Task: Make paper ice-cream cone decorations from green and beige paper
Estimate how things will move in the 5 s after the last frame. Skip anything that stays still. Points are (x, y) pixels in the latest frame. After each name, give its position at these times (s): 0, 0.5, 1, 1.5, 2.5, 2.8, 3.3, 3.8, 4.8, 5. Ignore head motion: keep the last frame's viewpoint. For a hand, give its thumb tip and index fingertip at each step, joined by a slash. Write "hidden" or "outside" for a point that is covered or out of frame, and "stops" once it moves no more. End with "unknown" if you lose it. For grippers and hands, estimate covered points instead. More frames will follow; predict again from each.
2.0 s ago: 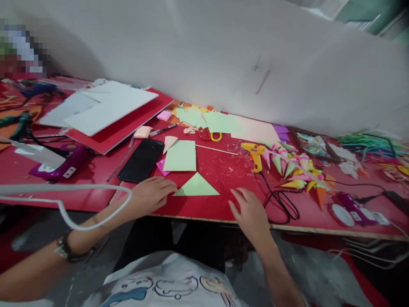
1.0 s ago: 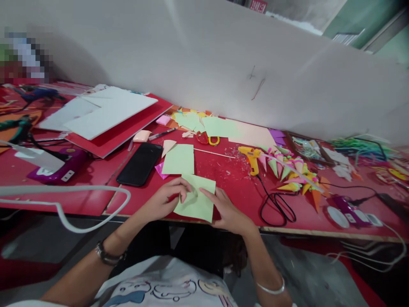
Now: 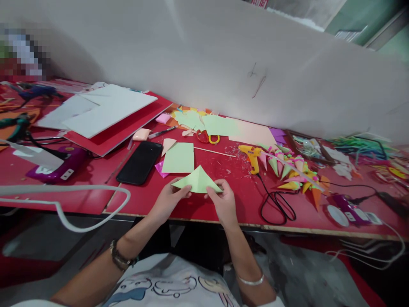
light green folded paper triangle: (199, 181) (199, 179) (200, 183) (197, 183) (188, 192) (187, 190) (189, 197) (196, 191) (197, 196) (199, 197)
left hand: (191, 186)/(190, 180) (192, 186)/(192, 185) (195, 190)/(196, 190) (193, 192)/(197, 190) (194, 192)/(193, 195) (192, 189)/(192, 194) (197, 198)/(193, 203) (194, 196)/(186, 208) stops
right hand: (208, 187)/(213, 184) (202, 188)/(199, 187) (199, 190)/(196, 189) (197, 192)/(195, 190) (204, 186)/(204, 179) (203, 187)/(201, 192) (196, 192)/(193, 200) (202, 187)/(203, 197) (198, 200)/(195, 196) (198, 195)/(197, 197)

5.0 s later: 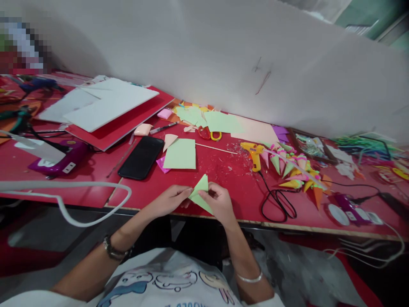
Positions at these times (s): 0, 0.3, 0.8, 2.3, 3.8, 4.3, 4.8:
light green folded paper triangle: (201, 193) (202, 192) (199, 193) (203, 191) (202, 197) (201, 187) (200, 179)
left hand: (194, 189)/(188, 205) (197, 193)/(189, 207) (194, 189)/(186, 208) (200, 198)/(195, 211) (198, 203)/(188, 220) (194, 197)/(187, 214) (192, 191)/(189, 205)
right hand: (200, 191)/(198, 192) (201, 190)/(202, 185) (207, 191)/(201, 187) (205, 186)/(198, 194) (205, 185)/(207, 198) (202, 192)/(197, 204) (205, 182)/(206, 196)

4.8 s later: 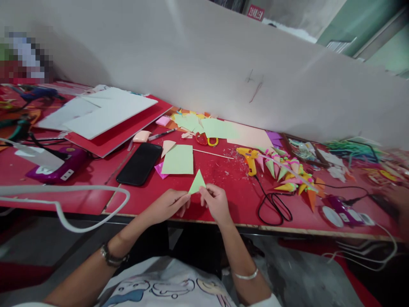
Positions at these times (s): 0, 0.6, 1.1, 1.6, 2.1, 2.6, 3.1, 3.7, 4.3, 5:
light green folded paper triangle: (197, 183) (212, 161) stops
light green paper sheet: (178, 159) (180, 157) (188, 158) (206, 191) (207, 191) (202, 187) stops
left hand: (190, 196)/(187, 210) (178, 169)/(181, 167) (181, 168)/(181, 166) (188, 198)/(192, 183) (191, 208)/(200, 186) (195, 202)/(197, 178) (197, 200)/(197, 178) (197, 203)/(197, 177) (193, 208)/(195, 181) (193, 208)/(197, 187)
right hand: (202, 187)/(204, 200) (209, 179)/(206, 172) (201, 190)/(204, 170) (222, 205)/(210, 202) (221, 204)/(216, 205) (206, 187)/(209, 190) (204, 185)/(209, 187) stops

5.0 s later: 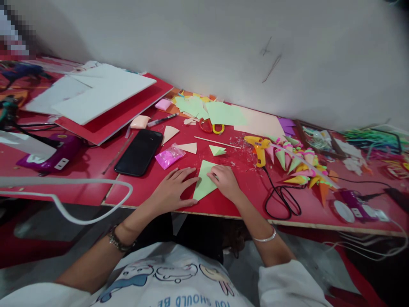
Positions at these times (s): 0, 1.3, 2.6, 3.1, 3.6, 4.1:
light green paper sheet: (205, 180) (209, 179) (210, 178) (207, 193) (201, 198) (200, 188)
right hand: (207, 174)/(213, 178) (206, 211)/(196, 205) (220, 193)/(216, 180) (211, 215)/(209, 193) (208, 216)/(203, 200) (203, 205)/(200, 202)

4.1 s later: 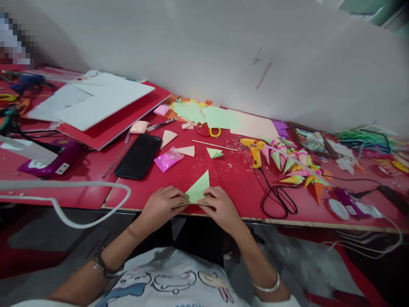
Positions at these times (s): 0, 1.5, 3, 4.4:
left hand: (186, 206)/(188, 203) (161, 208)/(180, 205) (182, 202)/(194, 195) (205, 189)/(209, 175)
right hand: (201, 206)/(198, 203) (202, 198)/(201, 184) (209, 192)/(201, 195) (220, 186)/(219, 182)

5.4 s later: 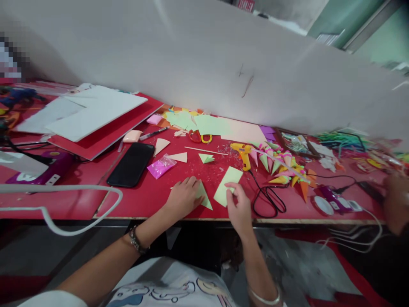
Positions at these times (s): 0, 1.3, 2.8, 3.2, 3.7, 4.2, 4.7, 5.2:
light green paper strip: (228, 185) (179, 121) (182, 123) stops
left hand: (204, 194)/(203, 182) (179, 122)/(177, 118) (180, 202)/(179, 203) (182, 199)/(175, 205) (181, 195)/(173, 201) (176, 198)/(191, 196) (175, 206)/(194, 194) (173, 205)/(193, 192)
right hand: (229, 192)/(224, 187) (206, 200)/(203, 187) (205, 199)/(208, 206) (205, 196)/(210, 203) (206, 194)/(209, 201) (206, 193)/(208, 199) (206, 192)/(208, 199) (185, 212)/(176, 203)

